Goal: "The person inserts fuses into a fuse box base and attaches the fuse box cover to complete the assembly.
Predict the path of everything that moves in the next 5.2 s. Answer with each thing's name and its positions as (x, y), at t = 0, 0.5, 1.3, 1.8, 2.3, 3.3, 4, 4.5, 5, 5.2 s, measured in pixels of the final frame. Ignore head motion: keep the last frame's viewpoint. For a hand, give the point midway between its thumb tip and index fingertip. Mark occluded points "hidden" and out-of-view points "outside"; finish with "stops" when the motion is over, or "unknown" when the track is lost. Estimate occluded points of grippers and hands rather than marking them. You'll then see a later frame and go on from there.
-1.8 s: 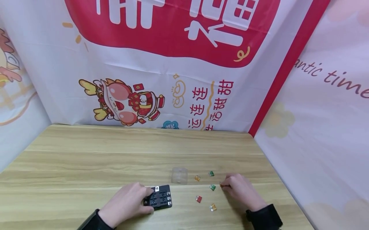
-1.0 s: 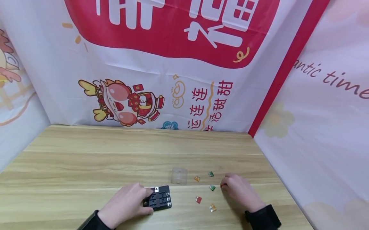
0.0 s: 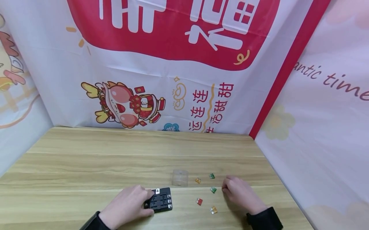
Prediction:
orange blade fuse: hidden hidden hidden (224, 182) (222, 182) (209, 180) (187, 180) (169, 184) (160, 187) (158, 189)
right hand: (221, 189) (221, 187) (223, 182) (222, 181) (220, 182) (208, 182) (185, 181) (167, 184) (159, 187) (157, 189)

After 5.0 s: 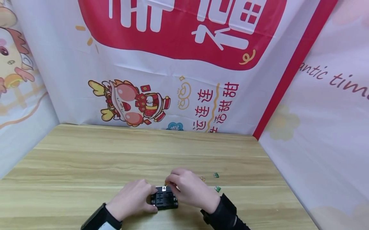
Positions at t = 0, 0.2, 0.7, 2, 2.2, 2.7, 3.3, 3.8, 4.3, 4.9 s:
orange blade fuse: (166, 184) (164, 187) (162, 191) (158, 192) (159, 192) hidden hidden hidden hidden hidden
right hand: (165, 184) (163, 186) (160, 191) (156, 192) (156, 192) stops

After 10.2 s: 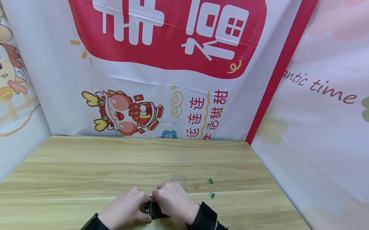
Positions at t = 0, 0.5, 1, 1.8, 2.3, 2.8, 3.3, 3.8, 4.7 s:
right hand: (153, 199) (155, 196) (157, 191) (174, 183) (193, 185) (198, 187) (201, 197) (194, 204) (194, 209)

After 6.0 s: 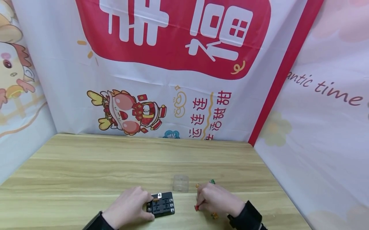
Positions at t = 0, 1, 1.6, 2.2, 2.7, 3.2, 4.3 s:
red blade fuse: (197, 208) (195, 197) (193, 196) (190, 193) (187, 194) (182, 192) (171, 192)
right hand: (195, 208) (193, 198) (191, 196) (188, 194) (185, 194) (181, 191) (168, 192)

